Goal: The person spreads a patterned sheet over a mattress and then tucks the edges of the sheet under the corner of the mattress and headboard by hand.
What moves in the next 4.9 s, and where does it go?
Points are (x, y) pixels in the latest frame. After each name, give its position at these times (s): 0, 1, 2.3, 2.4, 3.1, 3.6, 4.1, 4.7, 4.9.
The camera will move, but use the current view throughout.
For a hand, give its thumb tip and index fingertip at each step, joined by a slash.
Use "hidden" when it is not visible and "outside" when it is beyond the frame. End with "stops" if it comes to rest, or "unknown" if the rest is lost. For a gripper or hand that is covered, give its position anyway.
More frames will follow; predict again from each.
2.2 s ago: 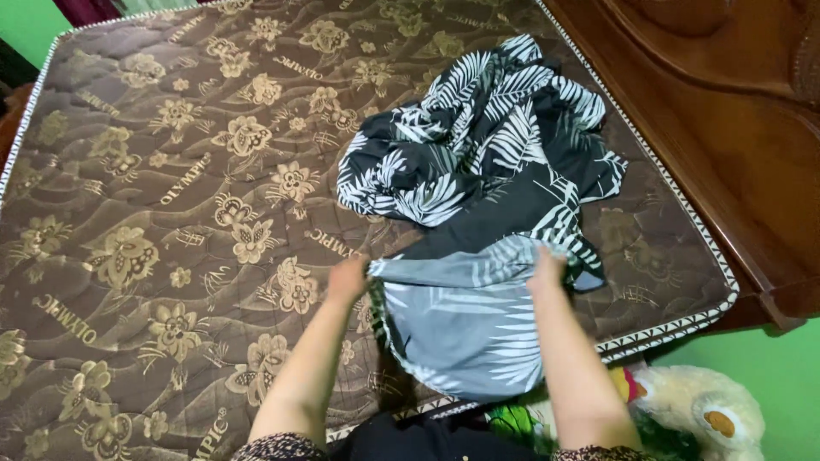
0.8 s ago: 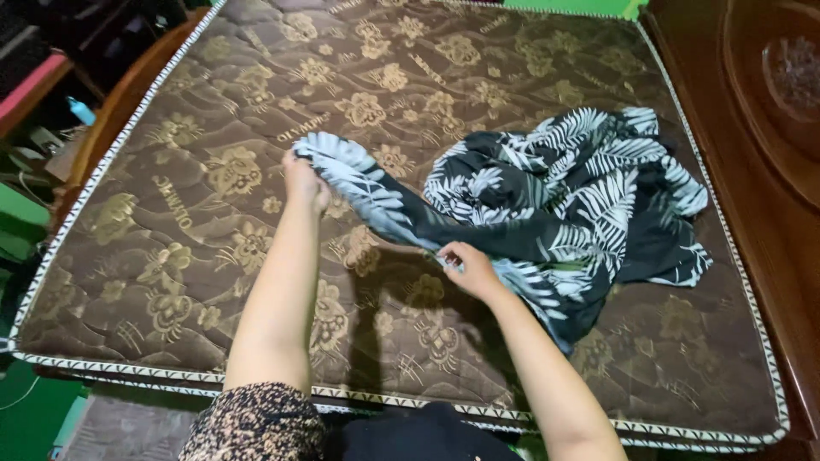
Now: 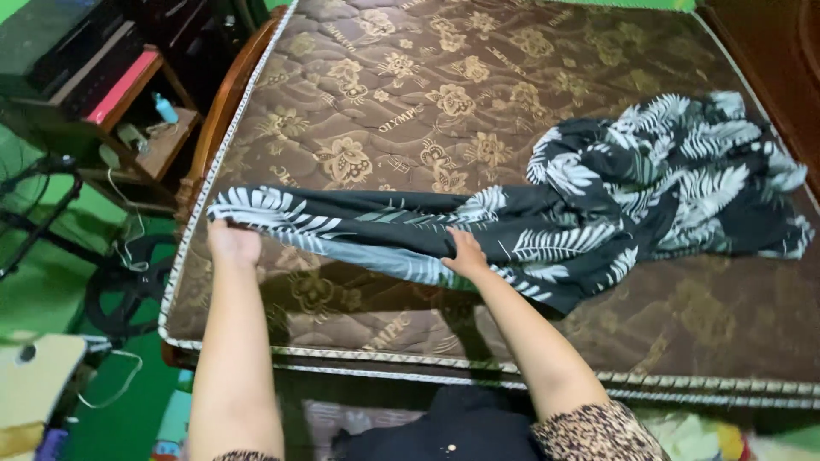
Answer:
black leaf-patterned bed sheet: (589, 218) (476, 214) (423, 218) (408, 228) (336, 211) (348, 212) (381, 189) (390, 154) (383, 141)
left hand: (221, 210)/(233, 192) (183, 241)/(181, 231) (205, 211)/(222, 212) (205, 215)/(224, 216) (172, 199)/(185, 202) (194, 223)/(203, 218) (244, 203)/(251, 204) (331, 181)/(334, 215) (347, 140)/(362, 162)
right hand: (443, 263)/(451, 229) (319, 267)/(333, 230) (319, 288)/(329, 283) (307, 300)/(316, 296) (261, 301)/(272, 293) (280, 270)/(287, 287) (280, 229)/(284, 228) (245, 269)/(256, 262) (239, 280)/(256, 276)

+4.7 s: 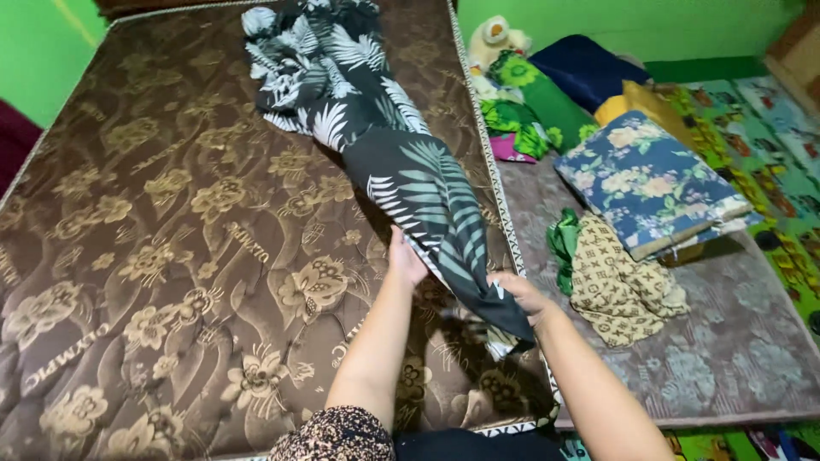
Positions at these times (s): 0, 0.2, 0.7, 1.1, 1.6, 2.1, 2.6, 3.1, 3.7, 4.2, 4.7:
black leaf-patterned bed sheet: (382, 147) (373, 148) (359, 173) (382, 186) (370, 178) (360, 174) (365, 205) (373, 200) (315, 185) (311, 211) (313, 234)
left hand: (394, 222)/(428, 215) (352, 205)/(378, 187) (299, 235)/(305, 223) (393, 272)/(375, 264) (325, 242)/(360, 222) (280, 220)/(294, 206) (330, 294)/(341, 293) (323, 290)/(363, 285) (203, 193)/(219, 180) (240, 311)/(213, 304) (232, 371)/(234, 369)
right hand: (496, 287)/(483, 286) (513, 278)/(501, 272) (600, 240)/(595, 236) (416, 308)/(408, 273) (441, 288)/(424, 284) (527, 233)/(517, 227) (439, 315)/(428, 275) (387, 299)/(378, 295) (361, 282)/(350, 279) (370, 308)/(367, 308) (365, 341)/(367, 337)

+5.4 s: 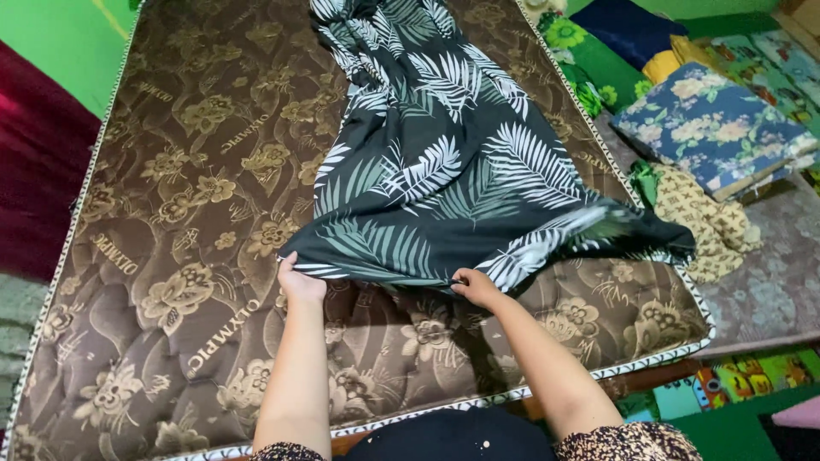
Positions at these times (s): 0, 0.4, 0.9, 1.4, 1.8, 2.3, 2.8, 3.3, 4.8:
black leaf-patterned bed sheet: (436, 160) (430, 145) (433, 140) (446, 130) (433, 160) (464, 142) (442, 157) (357, 164) (319, 203)
left hand: (292, 254)/(299, 239) (389, 244)/(389, 241) (368, 232)/(397, 229) (308, 168)/(323, 159) (285, 274)/(276, 267) (454, 316)/(451, 307) (324, 240)/(336, 238) (33, 354)/(55, 354) (90, 390)/(57, 372)
right hand: (452, 287)/(455, 283) (423, 288)/(425, 244) (442, 257)/(433, 250) (464, 255)/(468, 231) (477, 280)/(474, 263) (436, 267)/(426, 261) (403, 308)/(389, 281) (363, 311)/(367, 282) (278, 323)/(298, 330)

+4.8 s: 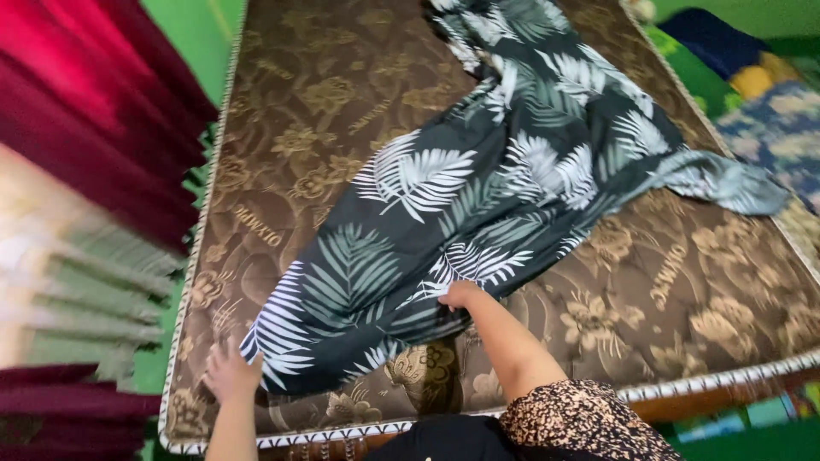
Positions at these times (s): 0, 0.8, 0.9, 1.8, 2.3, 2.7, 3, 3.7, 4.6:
black leaf-patterned bed sheet: (493, 186) (499, 229) (499, 224) (512, 205) (505, 205) (482, 219) (474, 210) (438, 199) (444, 227)
left hand: (269, 352)/(238, 332) (363, 337)/(372, 311) (362, 333)/(369, 307) (396, 308)/(397, 278) (332, 335)/(326, 303) (253, 355)/(246, 324) (248, 351)/(241, 320) (251, 334)/(247, 303) (270, 309)/(280, 282)
right hand: (436, 301)/(452, 310) (538, 326)/(544, 332) (531, 314)/(539, 310) (522, 291)/(523, 283) (445, 306)/(445, 303) (361, 340)/(371, 323) (353, 331)/(363, 312) (303, 312)/(308, 304) (317, 332)/(324, 334)

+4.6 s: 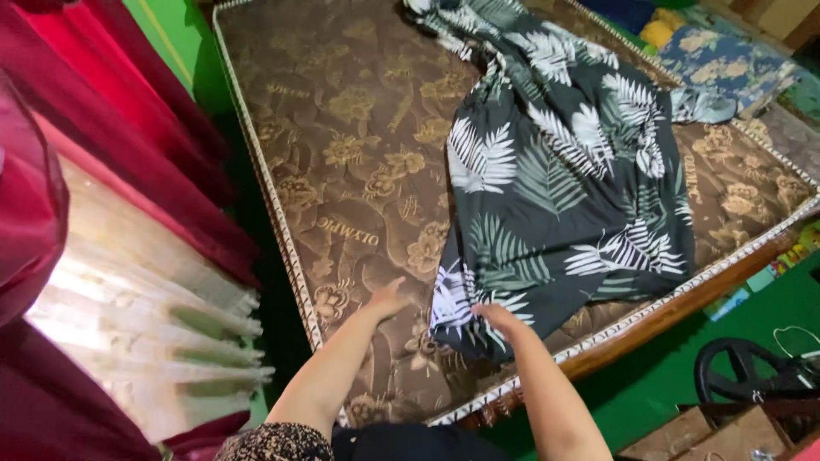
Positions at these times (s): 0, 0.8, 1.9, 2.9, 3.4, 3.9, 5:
black leaf-patterned bed sheet: (564, 173) (529, 154) (515, 151) (504, 122) (460, 122) (432, 139) (456, 93)
left hand: (410, 300)/(402, 276) (455, 220)/(481, 235) (442, 243)/(451, 254) (466, 189)/(474, 200) (400, 179)/(401, 188) (392, 207)/(393, 215) (367, 110)/(375, 113)
right hand: (468, 303)/(466, 306) (458, 301)/(445, 303) (468, 273)/(466, 266) (510, 267)/(506, 258) (454, 239)/(472, 215) (396, 224)/(399, 202) (432, 208)/(413, 198)

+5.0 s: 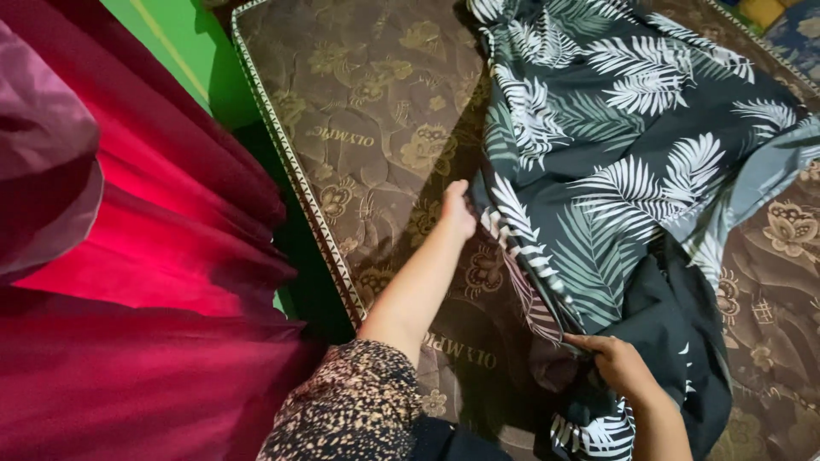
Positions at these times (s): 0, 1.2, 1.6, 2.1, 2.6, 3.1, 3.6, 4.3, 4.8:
black leaf-patterned bed sheet: (621, 186) (616, 189) (613, 188) (606, 200) (623, 205) (593, 203) (592, 197) (595, 200) (616, 200)
left hand: (468, 179)/(476, 181) (432, 219)/(431, 211) (431, 216)/(430, 211) (469, 225)/(471, 221) (477, 252)/(473, 240) (443, 252)/(450, 218) (396, 250)/(398, 250) (410, 248)/(414, 237) (469, 253)/(478, 240)
right hand: (602, 362)/(566, 336) (584, 349)/(572, 316) (574, 345)/(569, 323) (574, 343)/(576, 326) (589, 352)/(596, 323) (584, 355)/(591, 326) (557, 335)/(562, 304) (558, 331)/(564, 304) (550, 315)/(557, 282)

